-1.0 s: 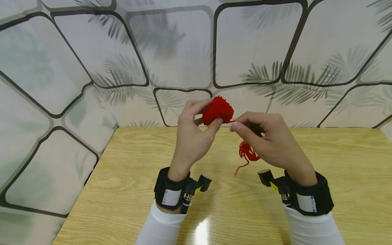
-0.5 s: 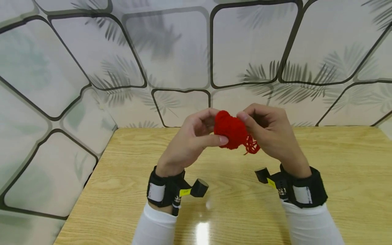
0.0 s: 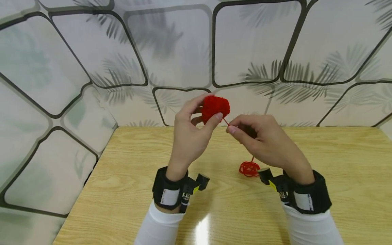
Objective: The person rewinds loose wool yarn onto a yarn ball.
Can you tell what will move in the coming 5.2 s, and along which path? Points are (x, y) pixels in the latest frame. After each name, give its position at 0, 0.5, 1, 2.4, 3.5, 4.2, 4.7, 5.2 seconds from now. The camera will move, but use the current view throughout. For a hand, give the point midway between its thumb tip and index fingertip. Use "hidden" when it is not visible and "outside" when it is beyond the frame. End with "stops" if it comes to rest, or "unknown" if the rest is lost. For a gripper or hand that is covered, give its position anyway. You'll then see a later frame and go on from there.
red yarn ball: (216, 110) (230, 126) (211, 108) (234, 131) (231, 118) (217, 117) (221, 110) (217, 112)
loose red yarn strand: (249, 167) (248, 168) (250, 167) (249, 168) (254, 145) (248, 166) (243, 172) (241, 167)
left hand: (218, 105) (228, 122) (212, 104) (233, 125) (226, 113) (219, 113) (217, 106) (219, 108)
right hand: (229, 133) (239, 122) (229, 135) (241, 118) (238, 120) (240, 125) (232, 128) (235, 129)

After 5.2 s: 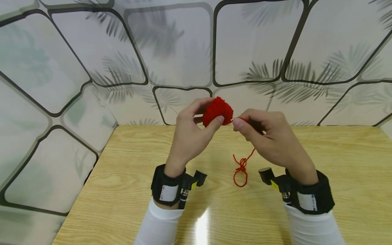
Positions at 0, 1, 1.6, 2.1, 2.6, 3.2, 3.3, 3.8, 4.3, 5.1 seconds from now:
red yarn ball: (218, 112) (214, 109) (231, 123) (222, 112) (235, 138) (214, 108) (218, 112) (238, 137) (222, 114) (210, 103)
loose red yarn strand: (242, 167) (240, 167) (245, 165) (246, 161) (247, 157) (248, 151) (250, 151) (258, 140) (244, 140) (234, 131)
left hand: (220, 108) (214, 105) (225, 119) (222, 109) (233, 128) (211, 106) (217, 110) (235, 129) (219, 107) (205, 99)
right hand: (236, 129) (231, 129) (238, 120) (231, 130) unknown

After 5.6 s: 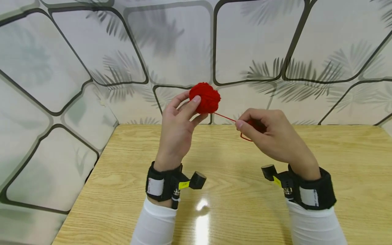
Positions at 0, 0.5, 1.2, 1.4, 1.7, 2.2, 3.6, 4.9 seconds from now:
red yarn ball: (205, 98) (216, 110) (233, 129) (236, 133) (228, 121) (207, 102) (233, 126) (223, 112)
loose red yarn strand: (240, 128) (242, 126) (253, 112) (253, 110) (244, 137) (227, 135) (247, 111) (235, 149)
left hand: (198, 95) (215, 104) (233, 124) (233, 126) (221, 113) (202, 102) (228, 118) (220, 108)
right hand: (238, 129) (239, 127) (250, 114) (250, 111) (234, 121) (225, 138) (245, 112) (224, 125)

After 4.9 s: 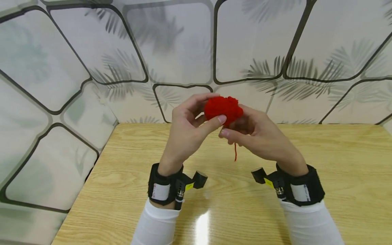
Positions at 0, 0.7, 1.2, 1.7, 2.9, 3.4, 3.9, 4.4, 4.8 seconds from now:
red yarn ball: (223, 111) (230, 128) (233, 129) (234, 131) (227, 112) (228, 110) (222, 108) (222, 111) (221, 114)
loose red yarn strand: (235, 148) (234, 108) (231, 108) (237, 106) hidden hidden hidden hidden hidden
left hand: (220, 107) (230, 122) (233, 125) (234, 128) (223, 107) (221, 105) (215, 104) (216, 109) (217, 111)
right hand: (224, 124) (240, 116) (238, 114) (237, 114) (232, 112) (234, 113) (236, 114) (235, 115) (233, 117)

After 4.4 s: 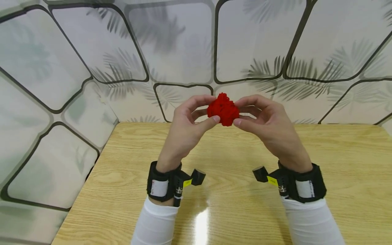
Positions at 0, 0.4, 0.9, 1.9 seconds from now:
red yarn ball: (223, 110) (221, 113) (221, 121) (223, 161)
left hand: (217, 108) (218, 111) (217, 119) (221, 156)
right hand: (235, 114) (234, 116) (233, 121) (229, 156)

